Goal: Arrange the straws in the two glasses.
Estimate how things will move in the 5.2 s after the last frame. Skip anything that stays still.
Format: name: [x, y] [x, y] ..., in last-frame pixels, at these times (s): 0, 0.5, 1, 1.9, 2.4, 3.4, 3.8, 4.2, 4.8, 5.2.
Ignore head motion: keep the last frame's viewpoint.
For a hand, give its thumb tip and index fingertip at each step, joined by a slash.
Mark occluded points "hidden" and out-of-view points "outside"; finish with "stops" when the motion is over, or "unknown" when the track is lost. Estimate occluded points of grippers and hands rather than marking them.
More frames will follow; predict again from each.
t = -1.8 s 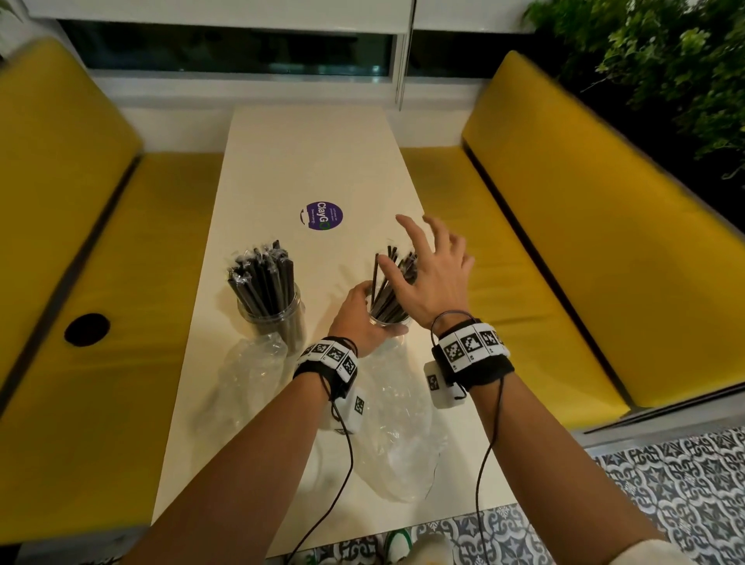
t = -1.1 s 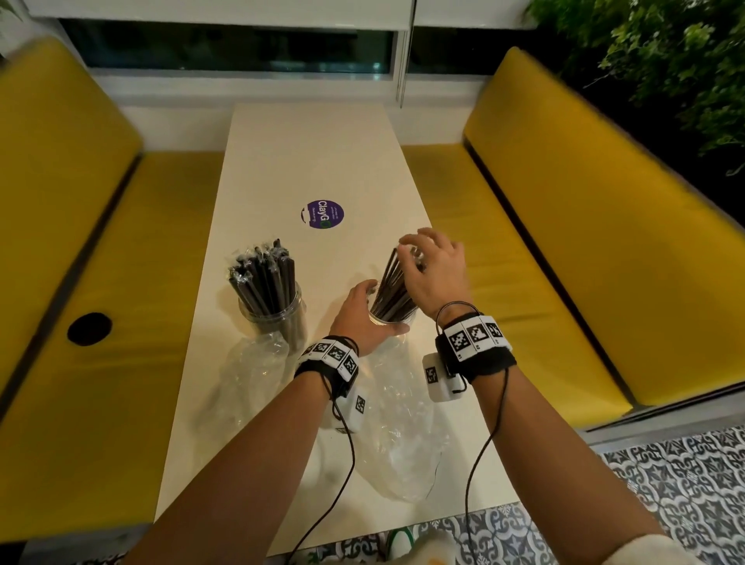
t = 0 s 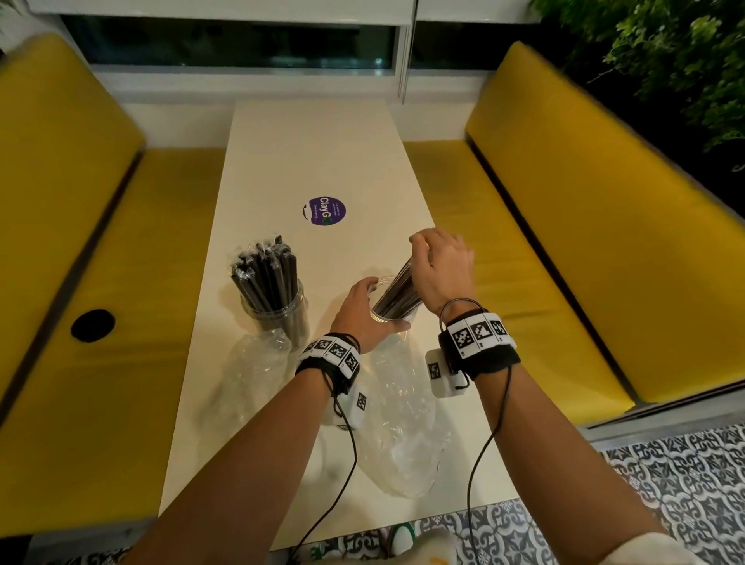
left hand: [407, 323]/[373, 280] [408, 323]/[373, 280] [407, 320]/[370, 279] [410, 311]/[358, 268] [229, 266]/[212, 223] [299, 310]/[269, 273] [297, 313]/[266, 276] stops
right hand: [421, 238]/[411, 248] [417, 251]/[417, 241] [413, 256]/[413, 247] [405, 246]/[404, 233] [284, 255]/[277, 245] [255, 253]/[257, 239] [240, 258]/[238, 240] [251, 234]/[271, 212] [231, 260]/[237, 218] [261, 240]/[264, 259]

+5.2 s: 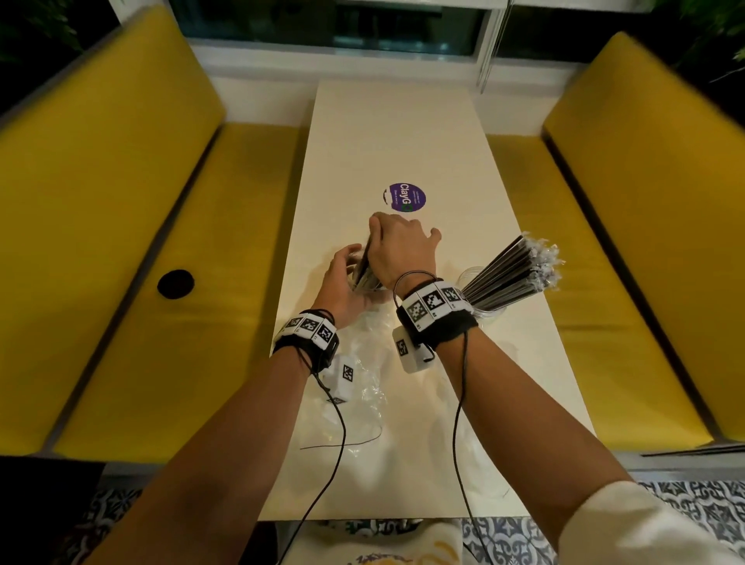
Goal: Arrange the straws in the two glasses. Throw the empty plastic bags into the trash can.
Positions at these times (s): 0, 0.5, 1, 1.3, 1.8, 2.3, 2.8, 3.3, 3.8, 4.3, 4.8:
clear plastic bag: [359, 394] [359, 394] [359, 394] [359, 394] [359, 394] [359, 394] [424, 412] [464, 417] [449, 411] [421, 384] [410, 379]
clear plastic bag: [468, 429] [468, 429] [468, 429] [468, 429] [468, 429] [468, 429] [444, 406] [459, 395] [446, 369] [417, 371] [397, 367]
left hand: [390, 297]/[360, 251] [386, 296]/[358, 251] [385, 297]/[359, 251] [380, 300]/[358, 252] [393, 298]/[349, 243] [370, 349]/[340, 318] [423, 370]/[398, 352] [441, 409]/[439, 372] [454, 385]/[425, 351] [401, 351]/[416, 343] [408, 345]/[407, 336]
right hand: [376, 220]/[374, 239] [365, 239]/[374, 220] [374, 232]/[372, 219] [366, 236]/[372, 215] [374, 228]/[371, 206] [461, 348]/[463, 325] [462, 380]/[462, 375] [455, 376]/[459, 346] [466, 351]/[476, 345] [400, 395]/[409, 374] [420, 380]/[414, 357]

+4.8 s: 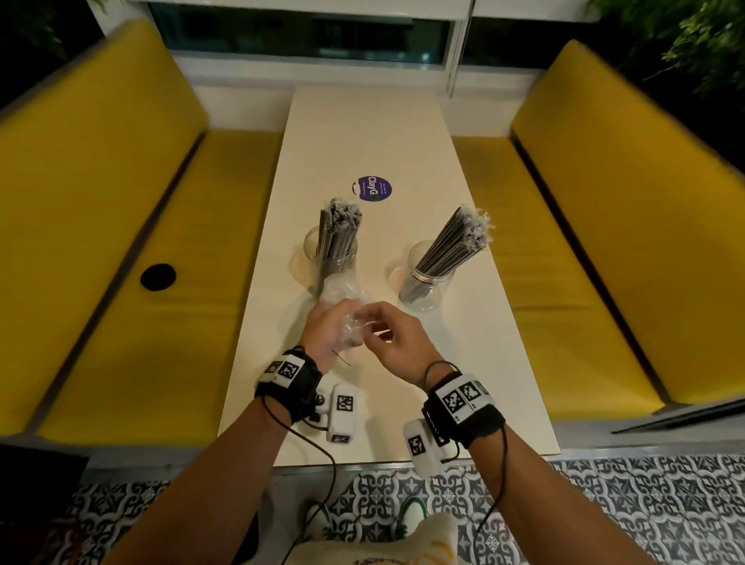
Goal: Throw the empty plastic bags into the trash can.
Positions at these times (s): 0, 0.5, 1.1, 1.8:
clear plastic bag: [341, 308] [338, 315] [296, 361] [231, 564]
clear plastic bag: [347, 319] [348, 320] [302, 365] outside
left hand: [360, 303]/[360, 297] [347, 312]/[337, 298] [310, 331]/[309, 326] [218, 550]/[221, 549]
right hand: [367, 329]/[362, 310] [357, 321]/[363, 306] [330, 357]/[331, 348] [317, 559]/outside

